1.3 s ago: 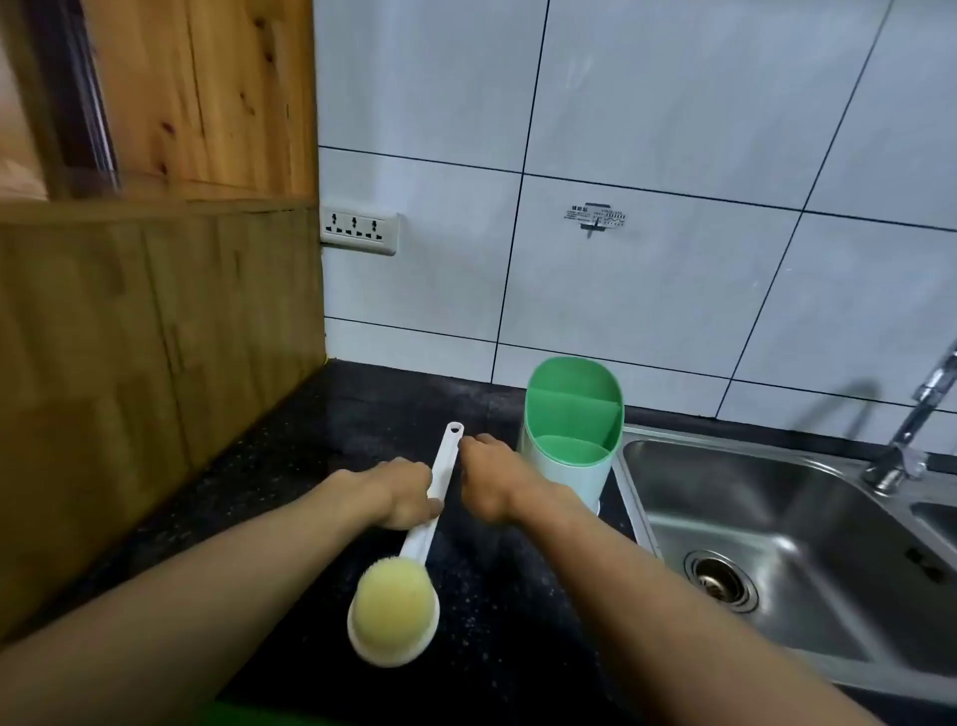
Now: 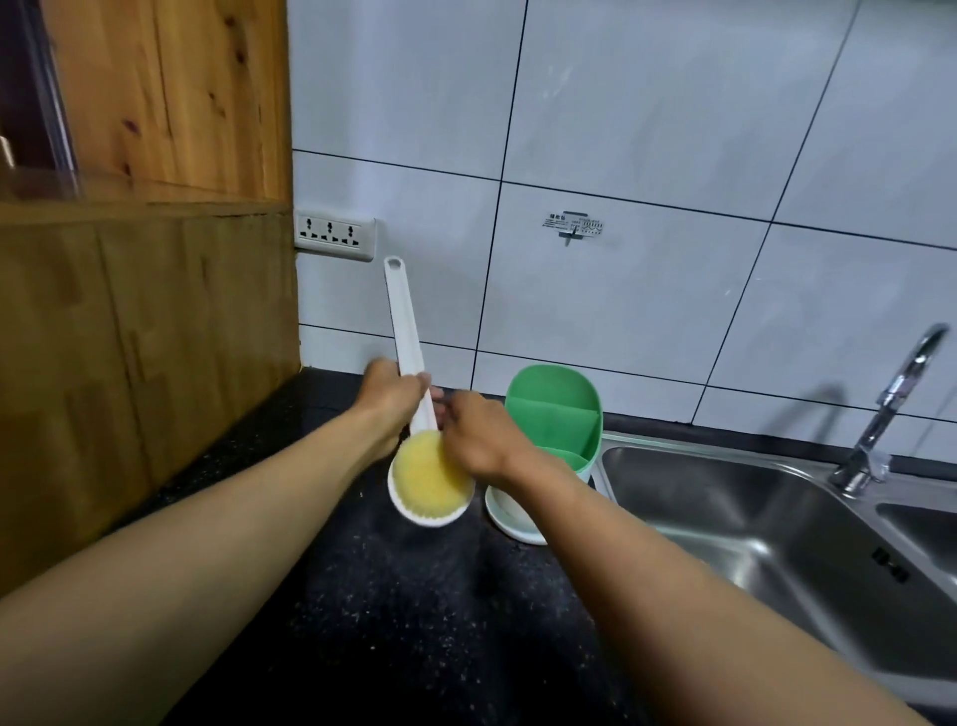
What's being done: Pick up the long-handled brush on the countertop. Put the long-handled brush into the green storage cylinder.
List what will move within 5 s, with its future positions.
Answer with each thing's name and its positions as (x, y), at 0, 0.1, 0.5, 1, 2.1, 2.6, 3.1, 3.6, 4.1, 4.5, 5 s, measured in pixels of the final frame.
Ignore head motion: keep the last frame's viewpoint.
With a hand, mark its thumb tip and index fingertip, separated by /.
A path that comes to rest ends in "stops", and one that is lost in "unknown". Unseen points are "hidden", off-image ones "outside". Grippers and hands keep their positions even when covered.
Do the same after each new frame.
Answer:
white long-handled brush with yellow bristles: (416, 382) (422, 344) (475, 256) (537, 221) (585, 262) (580, 289) (573, 307) (568, 322) (560, 337) stops
left hand: (427, 378)/(429, 387) (431, 343)/(436, 350) (477, 262)/(484, 263) (542, 243)/(550, 241) (583, 291)/(592, 291) (580, 314)/(583, 318) (575, 330)/(580, 338) (570, 348)/(571, 353) (563, 366)/(565, 369) (559, 375)/(564, 368) (567, 373)/(555, 362)
right hand: (438, 415)/(435, 418) (453, 377)/(455, 385) (511, 298)/(501, 312) (563, 289)/(557, 308) (568, 318)/(568, 317) (571, 329)/(568, 326) (568, 349)/(567, 355) (563, 368)/(567, 378) (564, 369)/(576, 378) (569, 346)/(574, 360) (567, 353)/(567, 374)

